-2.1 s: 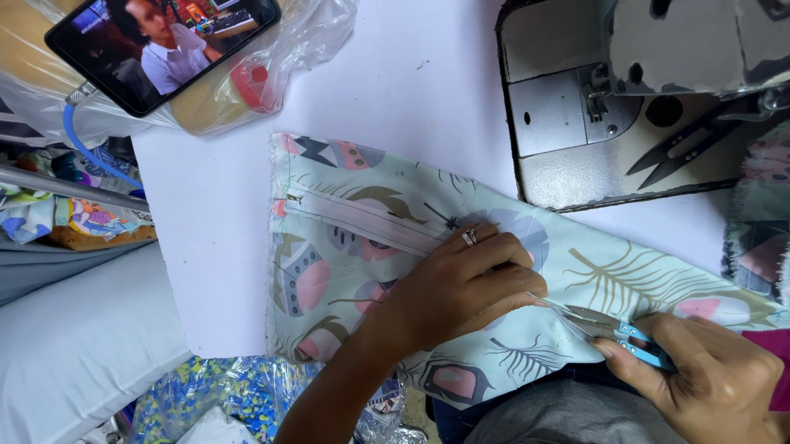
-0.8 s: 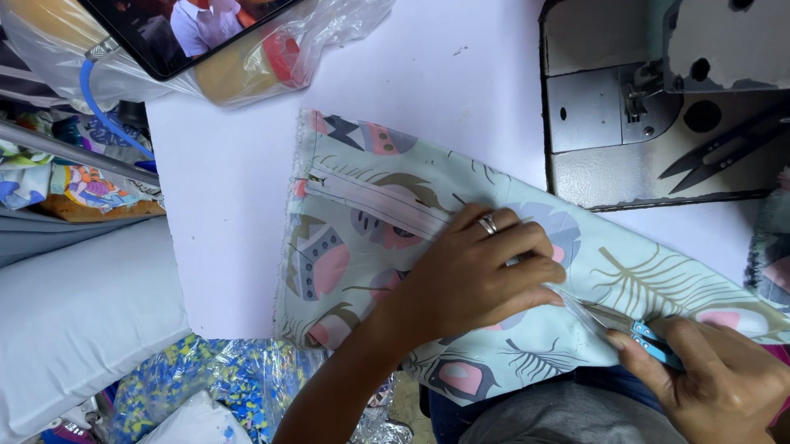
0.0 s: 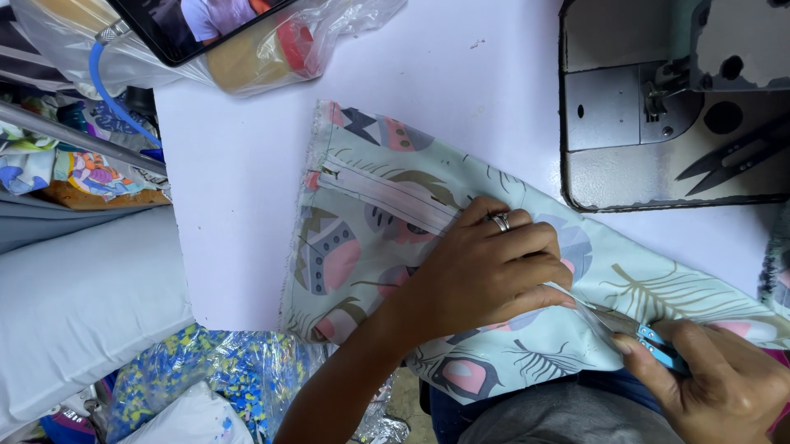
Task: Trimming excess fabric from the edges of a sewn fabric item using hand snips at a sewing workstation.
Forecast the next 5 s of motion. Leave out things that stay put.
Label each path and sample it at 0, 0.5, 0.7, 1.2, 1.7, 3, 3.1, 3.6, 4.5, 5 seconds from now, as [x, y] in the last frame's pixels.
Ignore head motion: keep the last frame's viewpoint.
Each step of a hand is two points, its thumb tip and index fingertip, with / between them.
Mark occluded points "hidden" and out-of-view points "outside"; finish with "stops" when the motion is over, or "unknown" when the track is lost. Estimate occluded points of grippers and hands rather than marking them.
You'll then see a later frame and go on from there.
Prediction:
mint feather-print zippered pillowcase: [521, 269] [522, 268] [521, 269] [521, 270] [522, 271] [519, 272] [520, 272] [521, 274] [526, 273] [541, 272]
blue-handled thread snips: [643, 337] [634, 335] [633, 334] [635, 333] [634, 334] [624, 329] [620, 329] [622, 330] [664, 288] [691, 303]
left hand: [576, 297]/[560, 280] [574, 300]/[561, 283] [574, 301]/[562, 283] [574, 302]/[562, 283] [574, 302]/[561, 284] [569, 297]/[558, 288] [568, 298]/[559, 289] [568, 304]/[560, 291] [462, 238]/[474, 218] [554, 275]/[551, 265]
right hand: [621, 341]/[659, 337] [609, 338]/[653, 337] [610, 339]/[654, 334] [611, 337]/[658, 340] [615, 337]/[658, 341] [602, 332]/[643, 327] [598, 331]/[639, 322] [600, 334]/[643, 334] [621, 300]/[687, 294] [656, 323]/[704, 307]

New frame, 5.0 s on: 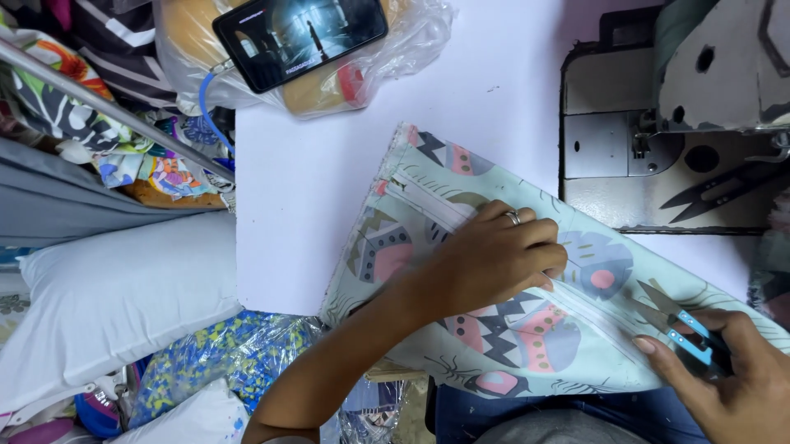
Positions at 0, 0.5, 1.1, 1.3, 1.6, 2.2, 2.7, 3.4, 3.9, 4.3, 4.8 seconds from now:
mint feather-print zippered pillowcase: [537, 284] [526, 289] [522, 292] stops
blue-handled thread snips: [676, 326] [616, 329] [615, 334] [616, 335] [621, 338] [612, 332] [609, 328] [613, 329] [606, 324] stops
left hand: [545, 284]/[541, 273] [540, 254]/[537, 264] [535, 254]/[535, 263] [536, 260]/[532, 267] [543, 280]/[540, 269] [546, 288]/[527, 265] stops
right hand: [643, 341]/[689, 330] [598, 331]/[643, 329] [593, 339]/[630, 335] [594, 341]/[629, 335] [603, 339]/[629, 335] [593, 335]/[629, 344] [590, 329]/[623, 341] [594, 332]/[619, 339] [586, 325]/[618, 332] [588, 325]/[620, 334] [586, 318]/[613, 319]

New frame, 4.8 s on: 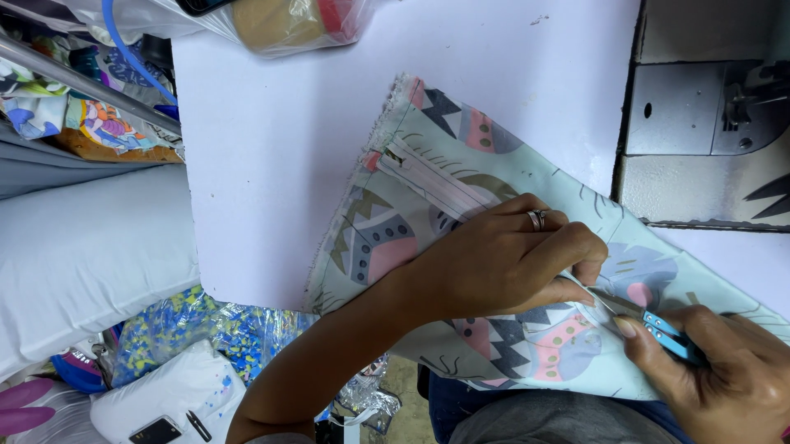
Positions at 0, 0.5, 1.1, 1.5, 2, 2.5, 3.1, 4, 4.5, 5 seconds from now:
mint feather-print zippered pillowcase: [552, 292] [547, 286] [547, 290] [547, 291] [544, 288] [541, 286] [535, 285] [532, 280] stops
blue-handled thread snips: [649, 324] [652, 326] [631, 318] [641, 322] [619, 308] [628, 304] [620, 304] [622, 298] [618, 295] [609, 289]
left hand: [590, 288]/[580, 267] [539, 258]/[529, 244] [551, 264]/[531, 252] [542, 253]/[524, 259] [544, 254]/[527, 260] [508, 258]/[517, 239] [505, 231]/[492, 237] [502, 224]/[478, 236] [508, 232]/[482, 234] [508, 235]/[480, 235]
right hand: [626, 318]/[657, 319] [628, 326]/[670, 330] [605, 316]/[642, 310] [614, 315]/[649, 316] [590, 310]/[633, 292] [601, 301]/[634, 292] [590, 303]/[635, 288] [594, 299]/[638, 291] [591, 292]/[633, 284] [581, 287]/[622, 280]

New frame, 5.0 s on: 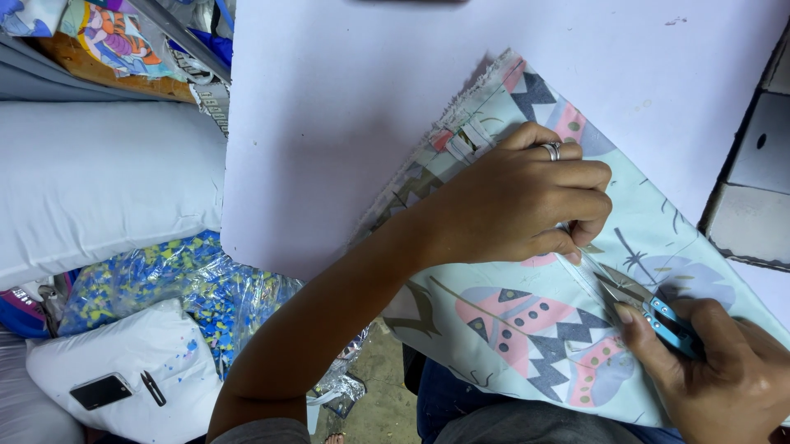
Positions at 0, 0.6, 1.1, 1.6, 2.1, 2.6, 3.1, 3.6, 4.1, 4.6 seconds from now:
blue-handled thread snips: [654, 311] [651, 314] [647, 307] [641, 303] [648, 306] [630, 284] [630, 285] [644, 293] [626, 275] [627, 276]
left hand: [585, 242]/[567, 237] [579, 228]/[569, 238] [580, 230]/[570, 241] [583, 247]/[568, 242] [556, 234]/[559, 223] [563, 222]/[549, 225] [567, 232]/[552, 233] [544, 230]/[555, 206] [543, 210]/[534, 210] [545, 206]/[532, 211]
right hand: [625, 305]/[668, 305] [623, 309]/[669, 315] [619, 297]/[663, 313] [612, 297]/[655, 295] [623, 295]/[664, 299] [603, 278]/[649, 279] [603, 280]/[649, 278] [618, 285]/[656, 285] [597, 267]/[649, 280] [599, 268]/[647, 278]

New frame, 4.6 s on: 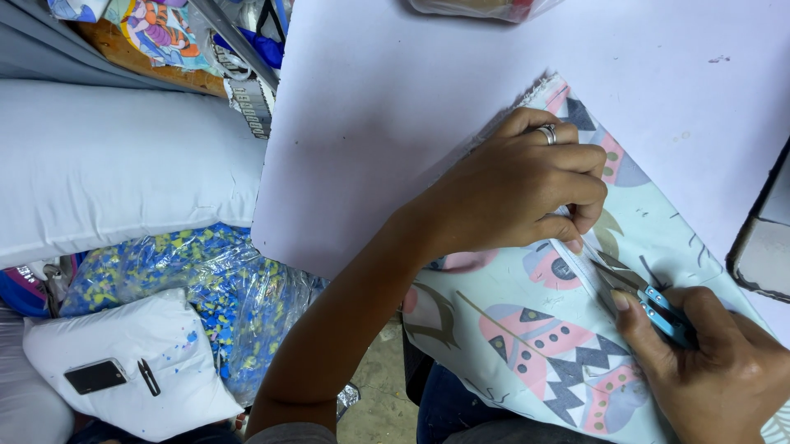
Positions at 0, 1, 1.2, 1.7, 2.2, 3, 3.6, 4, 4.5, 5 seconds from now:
mint feather-print zippered pillowcase: [600, 313] [600, 314] [601, 315] [604, 317] [602, 315] [604, 315] [601, 315] [618, 333] [652, 354] [678, 397]
blue-handled thread snips: [649, 301] [658, 307] [652, 301] [647, 295] [648, 291] [636, 283] [642, 280] [763, 271] [759, 282] outside
left hand: [580, 226]/[568, 229] [583, 237]/[570, 233] [585, 242]/[573, 236] [587, 253]/[574, 239] [563, 240]/[580, 218] [567, 221]/[560, 221] [569, 222]/[560, 222] [549, 179]/[604, 159] [536, 278]/[571, 201] [532, 187]/[518, 153]
right hand: [622, 291]/[670, 305] [631, 298]/[674, 307] [625, 291]/[673, 309] [620, 286]/[670, 306] [621, 281]/[669, 304] [605, 272]/[656, 277] [615, 271]/[664, 292] [733, 265]/[746, 284] [709, 268]/[752, 286] outside

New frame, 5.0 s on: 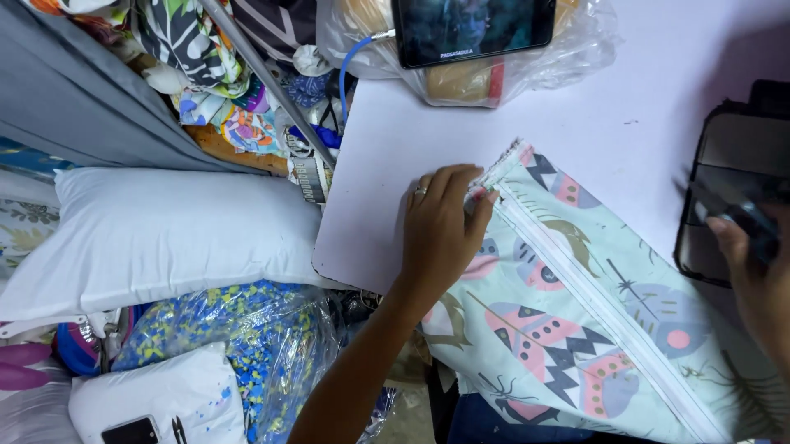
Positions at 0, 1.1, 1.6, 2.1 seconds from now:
mint feather-print zippered pillowcase: [592, 308] [272, 435] outside outside
blue-handled thread snips: [734, 220] [749, 284] stops
left hand: [492, 194]/[482, 175] [94, 390]/[99, 380] [129, 426]/[127, 400] [43, 422]/[34, 425]
right hand: [726, 222]/[744, 209] [510, 382]/[459, 361] [515, 427]/[479, 420] outside

